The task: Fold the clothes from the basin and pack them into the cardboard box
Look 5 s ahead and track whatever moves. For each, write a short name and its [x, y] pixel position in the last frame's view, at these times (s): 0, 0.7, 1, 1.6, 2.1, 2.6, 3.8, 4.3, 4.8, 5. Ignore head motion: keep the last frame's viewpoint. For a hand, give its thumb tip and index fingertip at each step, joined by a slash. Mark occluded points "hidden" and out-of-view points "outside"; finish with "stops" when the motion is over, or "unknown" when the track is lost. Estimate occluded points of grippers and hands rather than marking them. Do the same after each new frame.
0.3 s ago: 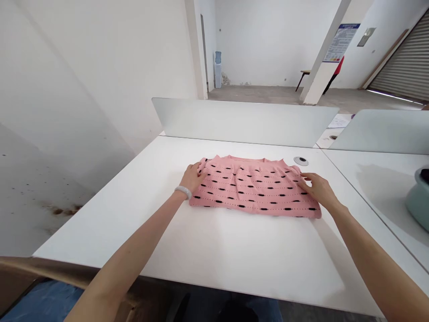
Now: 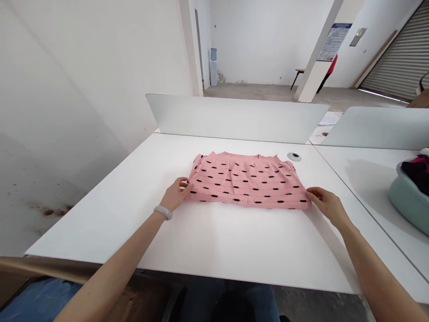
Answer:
pink sweater with black dashes: [247, 182] [247, 185] [247, 185] [247, 185] [247, 185] [249, 184] [227, 185] [211, 188] [204, 185] [202, 185]
left hand: [194, 184]/[189, 181] [185, 195]/[186, 194] [188, 198]/[190, 186] [210, 208]/[204, 192] [250, 195]/[242, 180] [256, 199]/[246, 182] [204, 200]/[203, 183] [199, 205]/[197, 189] unknown
right hand: [307, 193]/[306, 194] [311, 202]/[313, 205] [310, 203]/[309, 202] [300, 205]/[298, 192] [304, 180]/[303, 186] [292, 178]/[294, 183] [240, 154]/[245, 155] [195, 172]/[203, 174] [183, 178]/[194, 185] [185, 186]/[195, 189]

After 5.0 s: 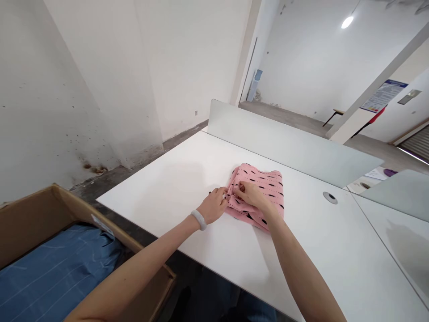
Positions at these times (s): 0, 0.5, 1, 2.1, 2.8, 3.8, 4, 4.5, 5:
pink sweater with black dashes: [257, 195] [259, 198] [262, 197] [264, 203] [263, 203] [263, 206] [263, 205] [259, 203] [263, 209]
left hand: [228, 201]/[230, 195] [233, 203]/[235, 199] [230, 208]/[239, 205] [247, 216]/[251, 207] [247, 217]/[242, 197] [290, 192]/[280, 182] [286, 190]/[278, 182] [237, 186]/[223, 178] [249, 197]/[242, 191]
right hand: [235, 190]/[244, 196] [282, 230]/[282, 229] [286, 231]/[279, 227] [287, 237]/[283, 237] [287, 238]/[282, 228] [288, 236]/[282, 228] [288, 236]/[283, 228] [295, 215]/[289, 214] [282, 203]/[278, 205]

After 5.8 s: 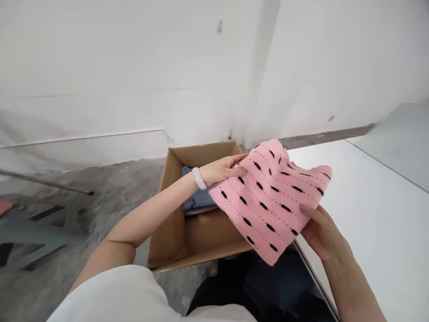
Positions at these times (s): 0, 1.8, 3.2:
pink sweater with black dashes: [270, 197] [213, 221] hidden
right hand: [301, 202]/[296, 189] [238, 231]/[233, 232] outside

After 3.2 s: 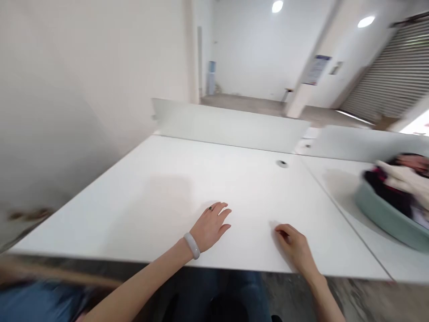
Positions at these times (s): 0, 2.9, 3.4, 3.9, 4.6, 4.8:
cream zip jacket with chest patch: [406, 180] [406, 180] [286, 199] [308, 186] [297, 193] [291, 190]
left hand: [227, 225]/[231, 215] [264, 171]/[258, 165] [290, 163]/[293, 164] [271, 179]/[270, 163] [261, 121]/[264, 128] [258, 73]/[257, 84]
right hand: [278, 233]/[275, 233] [338, 175]/[337, 178] [376, 149]/[372, 153] outside [364, 121]/[352, 126] [341, 150]/[338, 149]

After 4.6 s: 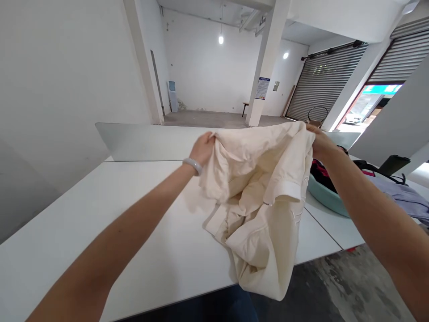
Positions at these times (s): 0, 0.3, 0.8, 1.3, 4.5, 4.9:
cream zip jacket with chest patch: [260, 197] [252, 197] [241, 212] [246, 222] [214, 214] [207, 227]
left hand: [216, 138]/[220, 144] [202, 99]/[203, 107] [190, 142]/[195, 139] [239, 201]/[253, 197] [137, 85]/[120, 98] [173, 155]/[170, 160]
right hand: [290, 130]/[286, 134] [282, 154]/[281, 153] [280, 229]/[272, 225] [270, 228]/[273, 224] unknown

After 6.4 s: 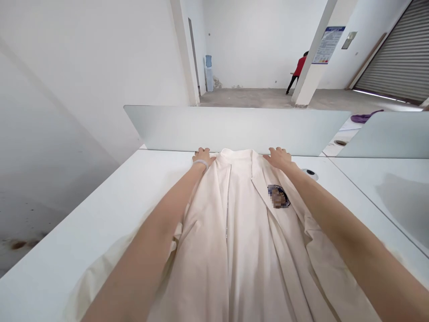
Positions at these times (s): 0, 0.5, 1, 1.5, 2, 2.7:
cream zip jacket with chest patch: [245, 234] [255, 284] [260, 313] [258, 307] [249, 286] [255, 276]
left hand: [215, 158]/[209, 152] outside/[211, 277] outside outside outside outside
right hand: [265, 157]/[270, 153] outside/[323, 298] outside/[418, 298] outside/[368, 319] [237, 193]/[238, 190] [247, 179]/[243, 173]

